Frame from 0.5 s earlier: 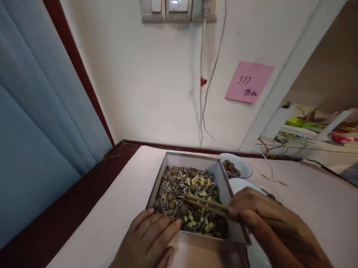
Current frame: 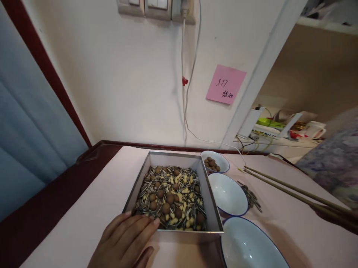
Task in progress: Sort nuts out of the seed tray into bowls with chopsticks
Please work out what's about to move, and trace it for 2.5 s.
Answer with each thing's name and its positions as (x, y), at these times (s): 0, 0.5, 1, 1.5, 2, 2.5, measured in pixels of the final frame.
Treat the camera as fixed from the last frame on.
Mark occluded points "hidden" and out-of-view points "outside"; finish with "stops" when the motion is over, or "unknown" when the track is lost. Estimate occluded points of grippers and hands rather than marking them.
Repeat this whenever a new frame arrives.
pair of wooden chopsticks: (218, 206) (224, 202) (172, 198) (200, 200) (241, 202) (289, 204)

